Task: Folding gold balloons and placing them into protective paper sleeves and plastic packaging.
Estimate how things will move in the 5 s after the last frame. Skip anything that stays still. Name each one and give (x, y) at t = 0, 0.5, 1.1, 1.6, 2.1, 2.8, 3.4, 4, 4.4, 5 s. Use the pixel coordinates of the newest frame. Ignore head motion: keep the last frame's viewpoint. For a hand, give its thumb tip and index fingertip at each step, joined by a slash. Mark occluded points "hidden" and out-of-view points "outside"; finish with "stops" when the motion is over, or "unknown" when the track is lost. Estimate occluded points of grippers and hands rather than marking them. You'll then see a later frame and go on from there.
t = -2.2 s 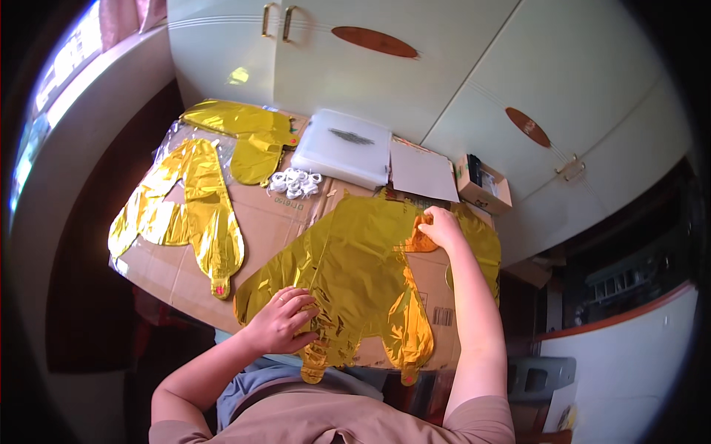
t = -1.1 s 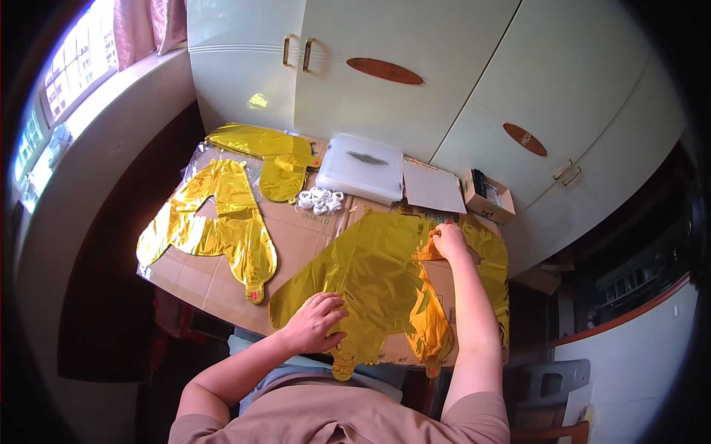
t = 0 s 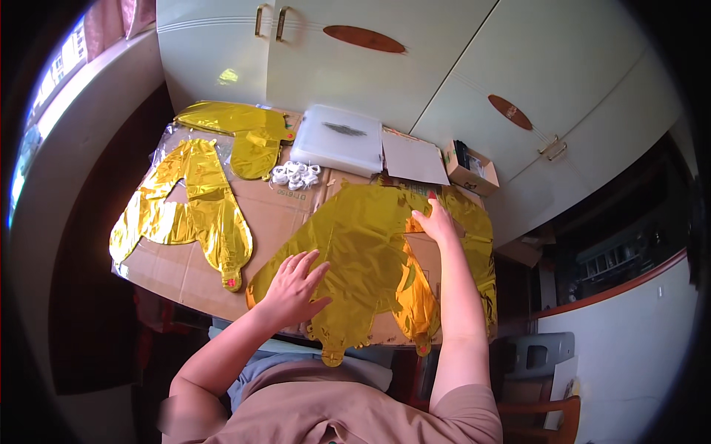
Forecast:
gold foil letter K balloon: (358, 261) (355, 262) (357, 264) (357, 261) (356, 263) (350, 264) (335, 271) (342, 271) (350, 273) (351, 272)
left hand: (327, 300)/(327, 265) (330, 303)/(332, 274) (338, 307)/(337, 273) (339, 310)/(336, 277) unknown
right hand: (414, 212)/(431, 200) (412, 214)/(425, 205) (406, 212)/(420, 197) (405, 214)/(418, 202) (405, 215)/(417, 204) (407, 213)/(419, 200) (356, 237)/(357, 217) (349, 214)/(349, 200) stops

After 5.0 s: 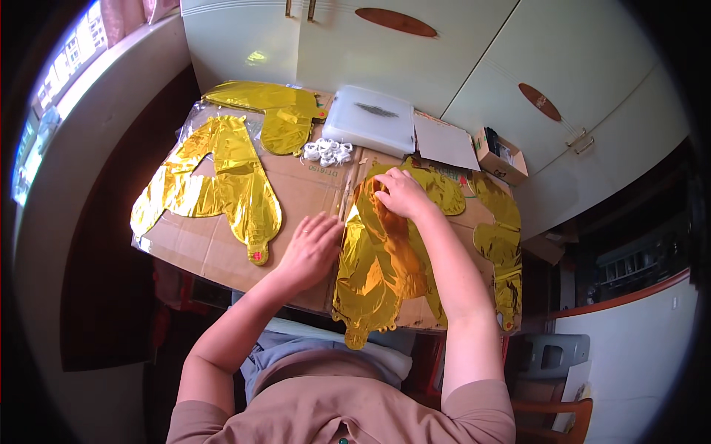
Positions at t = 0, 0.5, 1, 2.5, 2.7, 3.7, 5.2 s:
left hand: (338, 248)/(340, 225) (362, 276)/(369, 245) unknown
right hand: (378, 192)/(378, 177) (377, 192)/(377, 177) (375, 192)/(374, 176) (364, 199)/(365, 184) (365, 198)/(366, 184) (364, 179)/(381, 165) (426, 177)/(433, 177)

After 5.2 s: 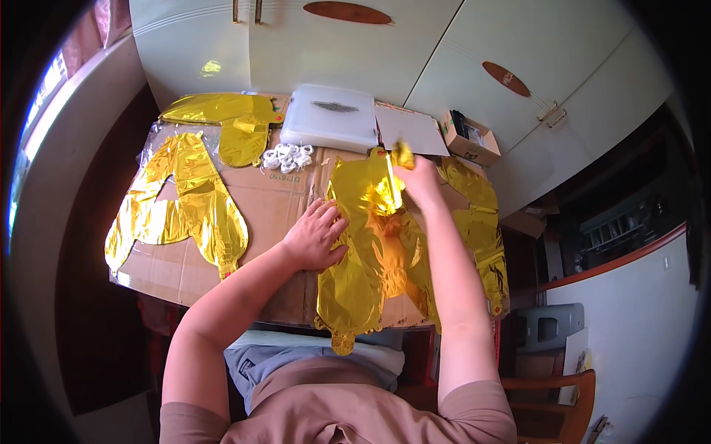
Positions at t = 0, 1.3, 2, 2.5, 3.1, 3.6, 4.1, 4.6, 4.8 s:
left hand: (347, 246)/(349, 220) (345, 245)/(348, 217) (346, 245)/(348, 217) (345, 244)/(348, 218) (353, 260)/(357, 234) (351, 257)/(355, 230) unknown
right hand: (396, 169)/(403, 169) (383, 282)/(391, 278) (387, 235)/(397, 207) (390, 223)/(399, 192) (387, 239)/(394, 205) (385, 212)/(391, 186) (384, 191)/(389, 170) (400, 191)/(401, 173) (395, 234)/(401, 206)

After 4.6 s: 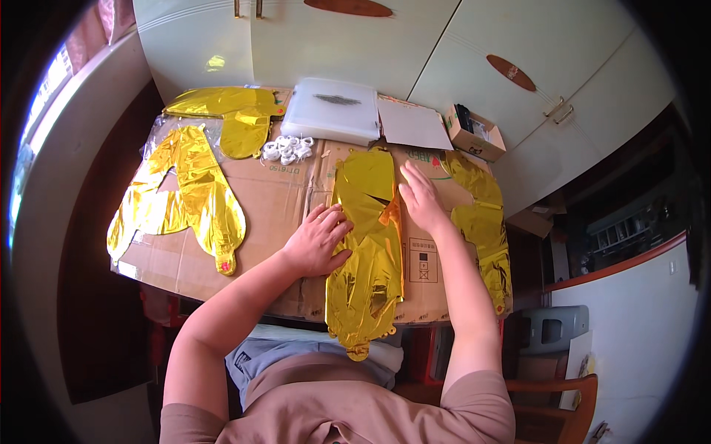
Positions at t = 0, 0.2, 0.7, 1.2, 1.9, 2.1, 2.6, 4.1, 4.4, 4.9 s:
left hand: (347, 252)/(351, 225) (348, 251)/(353, 224) (347, 247)/(351, 223) (374, 222)/(381, 209) (390, 206)/(395, 194) (391, 199)/(395, 188) (392, 176)/(395, 164) (394, 212)/(403, 193) (396, 211)/(402, 194) (373, 280)/(375, 242)
right hand: (400, 184)/(402, 166) (394, 227)/(401, 199) (384, 243)/(394, 209) (383, 246)/(393, 211) unknown

